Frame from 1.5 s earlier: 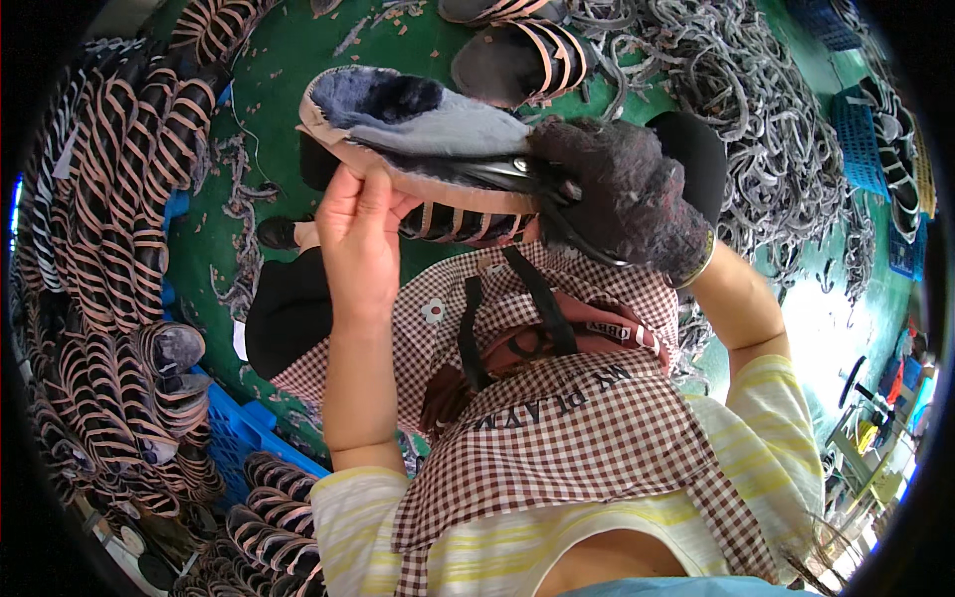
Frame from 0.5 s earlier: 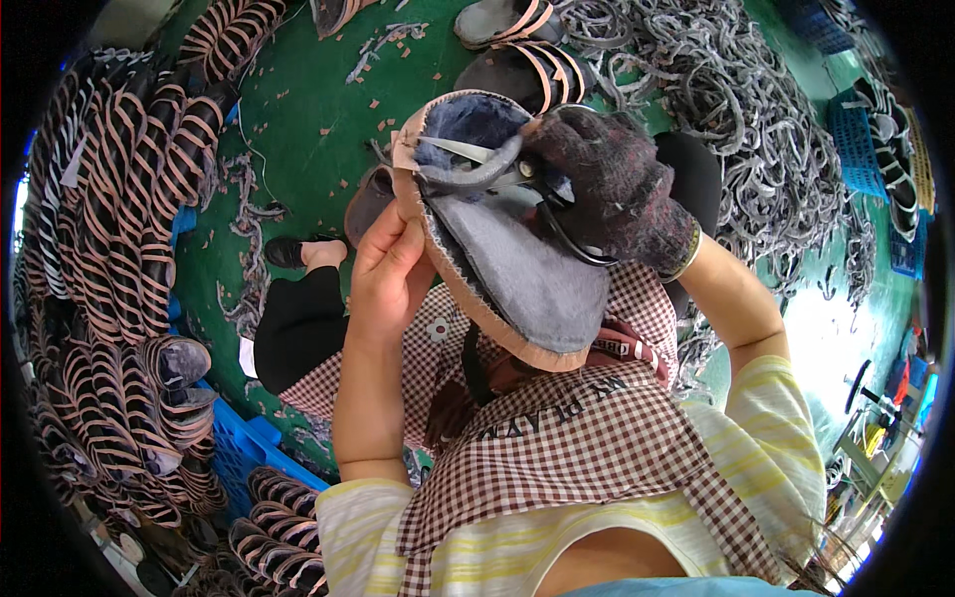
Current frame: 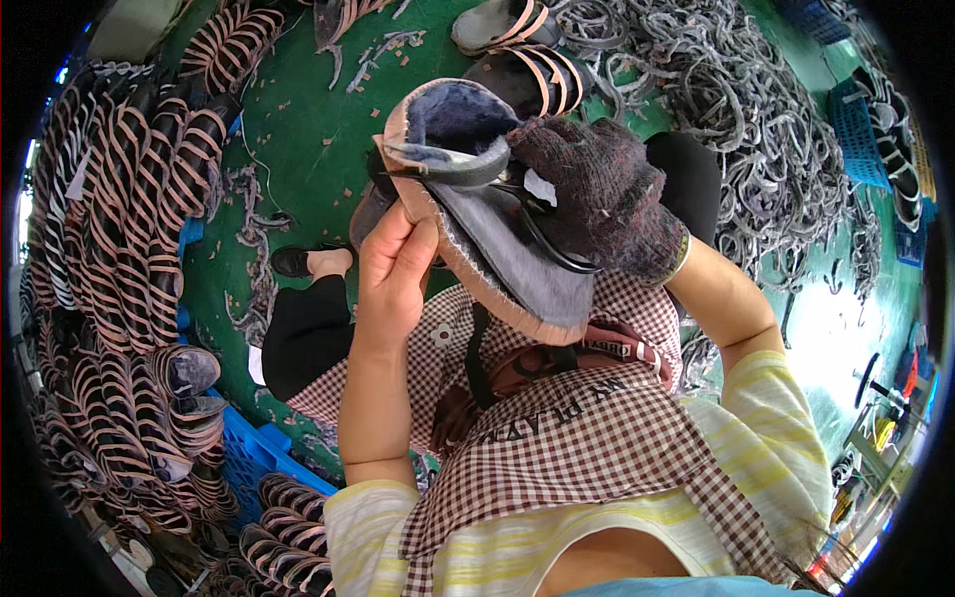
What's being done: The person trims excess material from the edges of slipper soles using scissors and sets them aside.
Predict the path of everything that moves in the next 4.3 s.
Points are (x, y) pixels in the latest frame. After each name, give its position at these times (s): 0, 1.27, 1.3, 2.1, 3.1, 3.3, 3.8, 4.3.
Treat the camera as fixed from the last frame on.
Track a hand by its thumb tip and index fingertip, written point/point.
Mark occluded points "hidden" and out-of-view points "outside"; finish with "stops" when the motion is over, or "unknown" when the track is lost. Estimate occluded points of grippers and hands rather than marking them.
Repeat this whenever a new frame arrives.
black-handled scissors: (504, 179) (481, 84) (478, 75) (507, 65) (524, 63) (543, 62) (498, 58) (531, 125)
black fur-lined slipper with tan trim: (485, 212) (494, 170) (494, 168) (455, 183) (374, 204) stops
black fur-lined slipper with tan trim: (510, 75) hidden hidden hidden (492, 94) (515, 89) (452, 121) (482, 218)
left hand: (424, 225)/(444, 186) (410, 117)/(413, 79) (405, 119)/(409, 86) (349, 169)/(350, 165) (439, 158)/(430, 143) (506, 159)/(500, 144) (478, 185)/(464, 182) (467, 328)/(478, 292)
right hand: (526, 197)/(518, 146) (499, 112)/(483, 58) (500, 102)/(486, 50) (508, 83)/(501, 55) (530, 75)/(530, 59) (546, 68)/(544, 55) (522, 80)/(496, 36) (571, 142)/(548, 96)

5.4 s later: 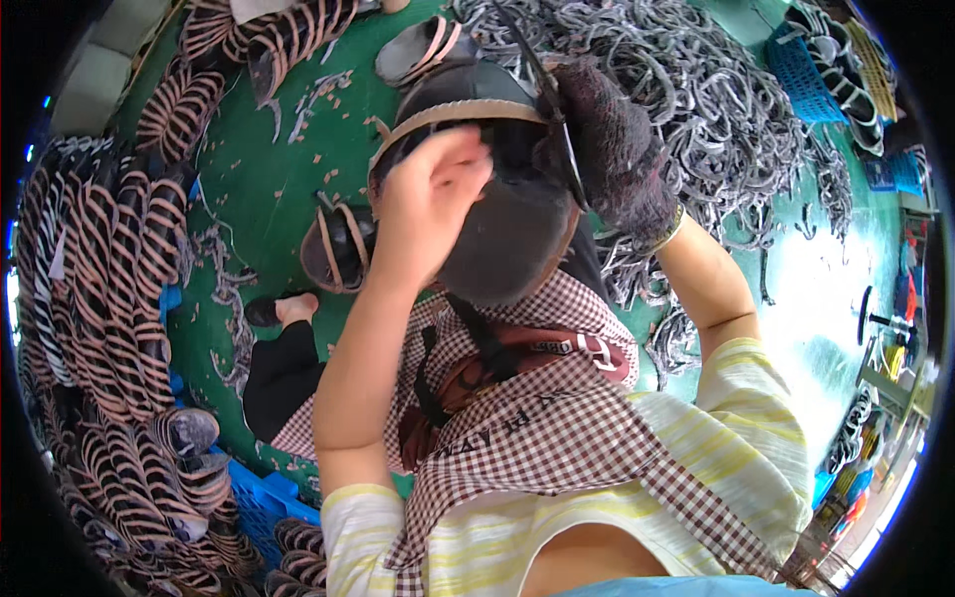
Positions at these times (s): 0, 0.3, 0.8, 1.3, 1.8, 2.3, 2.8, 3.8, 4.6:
black-handled scissors: (552, 107) (579, 120) (584, 115) (537, 58) (457, 138) (462, 171) (452, 193) (415, 205) (403, 226)
black fur-lined slipper with tan trim: (485, 194) (512, 210) (499, 192) (375, 152) (312, 215) (285, 255) (306, 216) (318, 214) (328, 225)
left hand: (460, 166)/(461, 144) (469, 134)/(465, 127) (413, 191)/(410, 190) (385, 198)/(422, 169) (308, 230)/(306, 200) (330, 264)/(326, 238) (278, 278)/(273, 230) (380, 233)/(401, 232) (263, 219)/(285, 200)
right hand: (543, 139)/(542, 83) (577, 140)/(576, 86) (570, 149)/(559, 115) (495, 103)/(500, 65) (469, 172)/(473, 110) (487, 202)/(488, 153) (499, 209)/(457, 158) (453, 231)/(432, 169) (424, 246)/(414, 206)

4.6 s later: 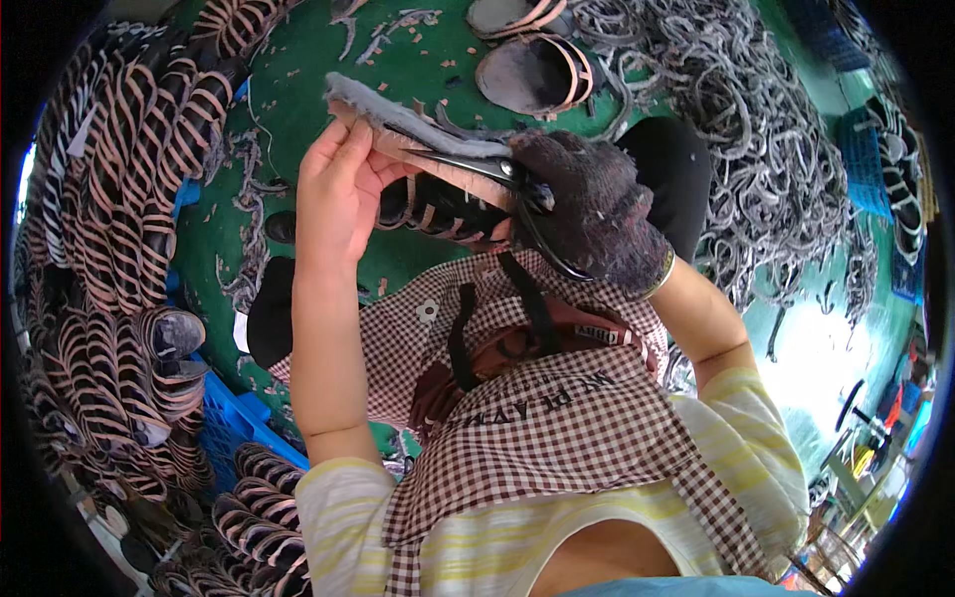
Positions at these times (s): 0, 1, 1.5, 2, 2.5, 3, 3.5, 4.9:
black-handled scissors: (504, 172) (528, 216) (557, 213) (565, 310) (583, 232) (571, 202) (534, 189) (546, 148)
black fur-lined slipper with tan trim: (421, 146) (477, 186) (488, 162) (512, 248) (484, 187) (482, 163) (464, 135) (477, 170)
left hand: (348, 117)/(378, 105) (412, 157)/(437, 151) (489, 208)/(497, 207) (431, 220)/(447, 220) (375, 193)/(396, 169) (394, 174)/(412, 149) (431, 187)/(434, 140) (430, 198)/(452, 168)
right hand: (521, 199)/(524, 155) (543, 245)/(548, 199) (570, 251)/(570, 198) (601, 321)/(590, 296) (600, 267)/(603, 213) (588, 244)/(593, 194) (559, 216)/(561, 165) (570, 174)/(556, 104)

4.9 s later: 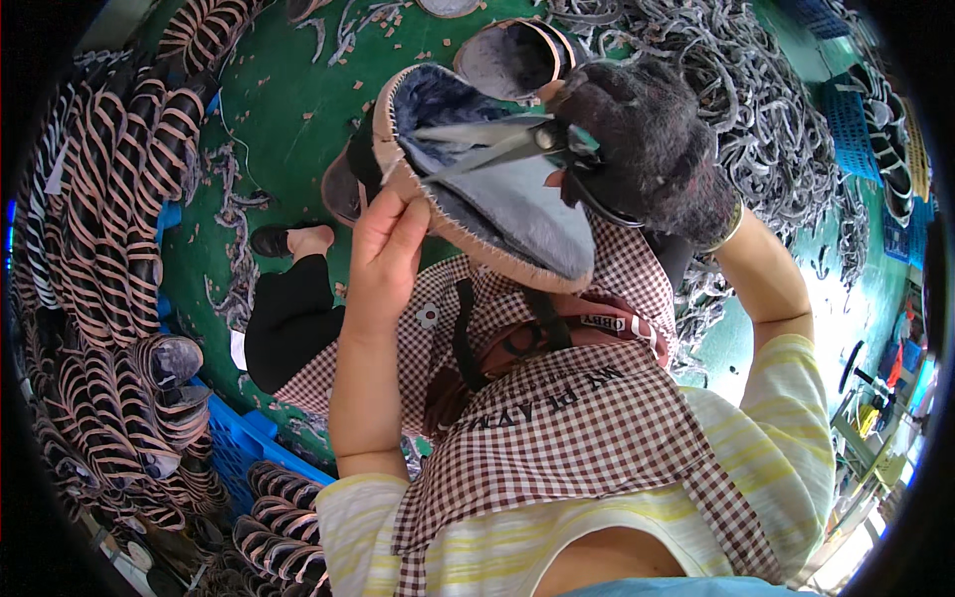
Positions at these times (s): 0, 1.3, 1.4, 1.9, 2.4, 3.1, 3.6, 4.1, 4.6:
black-handled scissors: (540, 142) (479, 27) (495, 29) (552, 40) (508, 24) (584, 104) (623, 125) (693, 92) (670, 100)
black fur-lined slipper with tan trim: (477, 182) (286, 123) (273, 161) (351, 162) (339, 169) stops
black fur-lined slipper with tan trim: (504, 60) (485, 57) (483, 58) (518, 68) (444, 86) (438, 111) (508, 93) (628, 180) (590, 176)
left hand: (421, 205)/(441, 171) (285, 141)/(282, 142) (305, 173)/(301, 177) (369, 179)/(356, 182) (470, 138)/(463, 122) (395, 83)/(401, 62) (456, 28)/(474, 31) (594, 105)/(608, 81) (587, 151)/(587, 141)
right hand: (567, 167)/(549, 94) (476, 38)/(456, 6) (482, 22)/outside (557, 39)/(562, 35) (535, 50)/(518, 7) (617, 122)/(603, 51) (649, 173)/(650, 94) (701, 129)/(704, 97) (668, 138)/(657, 112)

